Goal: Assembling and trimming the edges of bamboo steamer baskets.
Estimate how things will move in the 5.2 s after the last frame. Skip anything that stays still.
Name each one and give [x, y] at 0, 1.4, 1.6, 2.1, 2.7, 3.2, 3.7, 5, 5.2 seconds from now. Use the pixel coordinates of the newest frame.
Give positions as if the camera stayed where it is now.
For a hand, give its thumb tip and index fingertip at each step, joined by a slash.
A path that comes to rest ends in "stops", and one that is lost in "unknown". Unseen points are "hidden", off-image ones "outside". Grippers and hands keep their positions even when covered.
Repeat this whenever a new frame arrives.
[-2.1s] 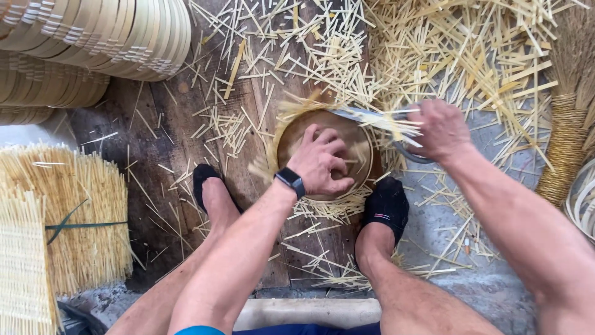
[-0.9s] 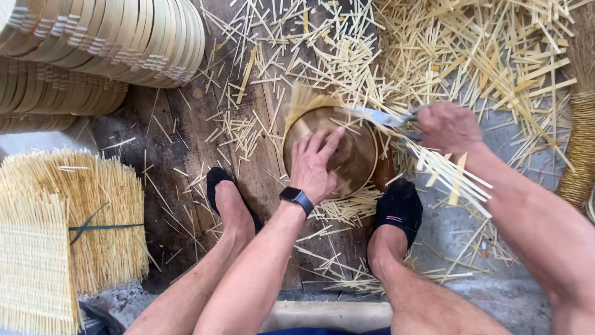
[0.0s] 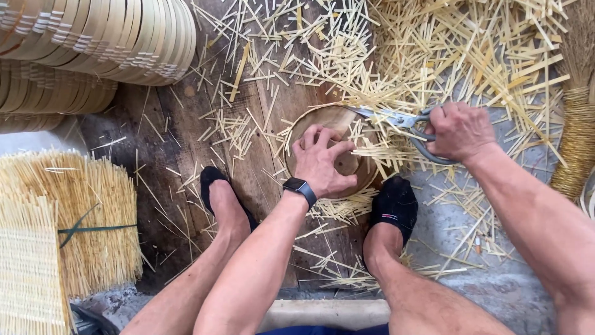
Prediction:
large metal scissors: [405, 122] [401, 116] [386, 126] [514, 193] [492, 57] [413, 104] stops
round wooden mold with handle: [332, 151] [329, 155] [327, 157] [317, 146] [327, 158] [351, 163] [353, 155] [368, 154] [416, 166]
round woven bamboo basket: [331, 151] [328, 155] [326, 157] [316, 146] [327, 158] [351, 161] [353, 155] [355, 136] [333, 158]
left hand: [351, 181]/[352, 151] [335, 178]/[348, 133] [331, 178]/[346, 135] [341, 158]/[305, 121] [295, 135]/[277, 119] [341, 118]/[333, 117] [309, 152]/[306, 152] [325, 158]/[331, 140] [286, 136]/[299, 152]
right hand: [428, 126]/[444, 125] [407, 137]/[430, 124] [407, 138]/[424, 129] [499, 215]/[523, 209] [466, 85]/[495, 89] [394, 150]/[398, 144] [398, 164]/[396, 162] [376, 158]/[385, 146] [447, 151]/[423, 139]

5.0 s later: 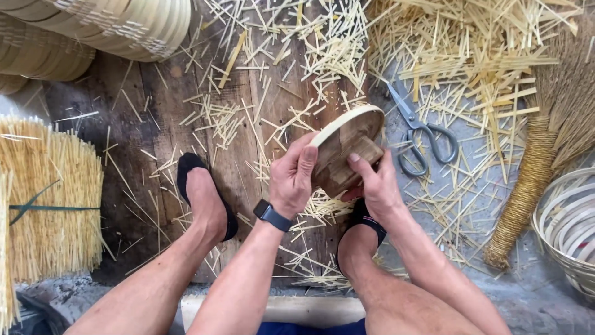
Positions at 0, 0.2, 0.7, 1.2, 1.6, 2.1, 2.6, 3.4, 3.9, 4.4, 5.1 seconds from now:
round wooden mold with handle: [348, 151] [392, 167] [420, 154] [420, 154] [423, 153] [369, 141] [297, 140] [289, 129] hidden hidden hidden
round woven bamboo basket: [337, 132] [313, 154] [295, 132] [136, 57] outside outside hidden hidden hidden hidden hidden
woven bamboo mat for basket base: [6, 251] [6, 251] [6, 251] [6, 251] [6, 251] [6, 251] [6, 251] outside [220, 152] [303, 150] [306, 143]
left hand: [306, 150]/[313, 134] [268, 127]/[279, 145] [326, 175]/[327, 154] outside outside [259, 111]/[256, 102] [174, 182]/[186, 183] [163, 178]/[170, 172] [244, 203]/[248, 187] [258, 151]/[245, 140] [218, 131]/[188, 117]
right hand: [355, 156]/[364, 146] [421, 154]/[400, 142] [414, 149]/[453, 134] [413, 149]/[454, 135] [415, 149]/[459, 132] [420, 131]/[393, 112] [333, 148]/[328, 146] [336, 146]/[332, 151] [383, 137]/[349, 138] [349, 152]/[355, 137] [583, 278]/[590, 278]

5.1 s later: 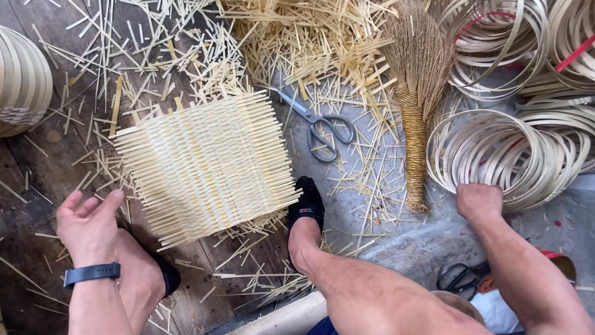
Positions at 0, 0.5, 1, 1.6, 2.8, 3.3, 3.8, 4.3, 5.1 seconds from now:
woven bamboo mat for basket base: [208, 167] [208, 167] [208, 167] [208, 167] [208, 167] [208, 167] [208, 167] [214, 176] [230, 175]
wide bamboo rim hoop: hidden [477, 120] [393, 70] [184, 122] [220, 170] [231, 167] [228, 163] [221, 178] [233, 166]
thin bamboo hoop: hidden [467, 117] [411, 126] [404, 128] stops
left hand: [121, 193]/[81, 191] [117, 195]/[87, 190] [132, 165]/[122, 155] [199, 166]/[204, 157] [171, 189]/[166, 182] [186, 191]/[178, 181] [188, 190]/[181, 180] [194, 143]/[189, 133] [204, 128]/[206, 137]
right hand: [466, 198]/[470, 196] [416, 161]/[426, 155] [397, 161]/[397, 152] [213, 254]/[185, 196] [261, 142]/[257, 129] [266, 136]/[267, 127] [267, 137]/[269, 129] [223, 233]/[201, 198] [220, 122]/[221, 126]

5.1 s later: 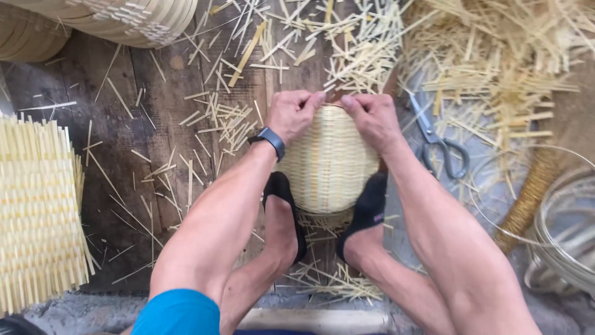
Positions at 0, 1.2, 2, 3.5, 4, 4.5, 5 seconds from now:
large metal scissors: [433, 141] [417, 151] [412, 172] [400, 129] [393, 126] [387, 120] [383, 126]
round wooden mold with handle: hidden [342, 132] [321, 146] [337, 142] [339, 149] stops
woven bamboo mat for basket base: [327, 158] [346, 134] [324, 146] [337, 141] stops
left hand: [319, 99]/[313, 108] [346, 146]/[349, 108] [331, 164]/[331, 125] [348, 173]/[354, 130] [347, 178]/[360, 147] [343, 164]/[329, 116] [325, 172]/[342, 122]
right hand: [344, 101]/[339, 104] [409, 175]/[415, 165] [394, 182]/[415, 179] [416, 134]/[425, 134] [403, 134]/[423, 130] [402, 137]/[415, 126] [410, 130]/[418, 136]

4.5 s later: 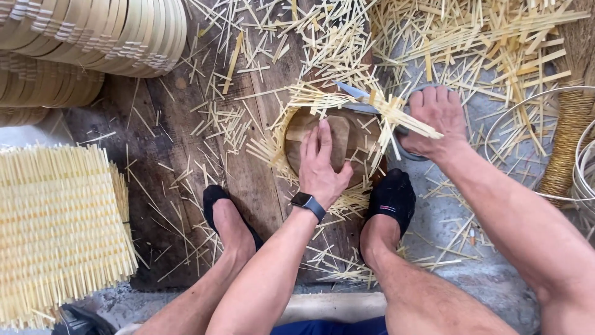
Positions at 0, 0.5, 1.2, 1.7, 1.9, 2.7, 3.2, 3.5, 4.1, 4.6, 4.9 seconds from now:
large metal scissors: [386, 109] [389, 114] [392, 116] [392, 119] [401, 116] [393, 119] [407, 107] [396, 120] [481, 74] stops
round wooden mold with handle: [332, 144] [334, 148] [329, 143] [327, 150] [326, 149] [327, 149] [330, 150] [330, 153] [348, 153] [351, 154] [350, 158]
woven bamboo mat for basket base: [330, 144] [332, 146] [329, 143] [327, 150] [326, 149] [327, 149] [330, 150] [330, 153] [348, 153] [351, 154] [350, 158]
left hand: [346, 163]/[318, 119] [329, 174]/[335, 122] [356, 164]/[340, 137] [345, 184]/[345, 157] [355, 171]/[344, 146] [342, 169]/[324, 118] [334, 171]/[341, 122] [332, 172]/[353, 131] [340, 100]/[331, 103] [305, 141]/[300, 139] [309, 159]/[303, 160]
right hand: [413, 123]/[426, 108] [425, 112]/[437, 116] [399, 122]/[419, 112] [416, 122]/[430, 117] [412, 128]/[438, 109] [417, 130]/[431, 124] [424, 124]/[433, 114] [441, 116]/[448, 101] [389, 133]/[392, 129] [396, 154]/[400, 153] [394, 160]/[399, 162]

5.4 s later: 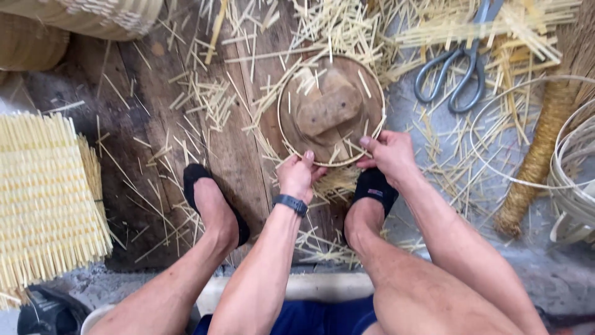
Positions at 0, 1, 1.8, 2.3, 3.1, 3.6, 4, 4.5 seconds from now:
round wooden mold with handle: [331, 110] [443, 121] [340, 117] [389, 128] [327, 104] [326, 104] [329, 105] hidden
woven bamboo mat for basket base: [331, 110] [301, 124] outside outside hidden hidden hidden hidden
square woven bamboo mat: [48, 200] [48, 200] [48, 200] [48, 200] [48, 200] outside outside [334, 118]
left hand: [310, 155]/[313, 158] [256, 94]/[266, 110] outside outside [56, 122]/outside [110, 223]/[11, 213] [95, 210]/[85, 191] [312, 191]/[327, 168]
right hand: [362, 142]/[360, 146] [478, 146]/[438, 112] [372, 132]/[355, 115] [417, 134]/[417, 119] [351, 129]/[341, 146] [348, 143]/[342, 150] [353, 143]/[347, 145] [391, 120]/[398, 102]

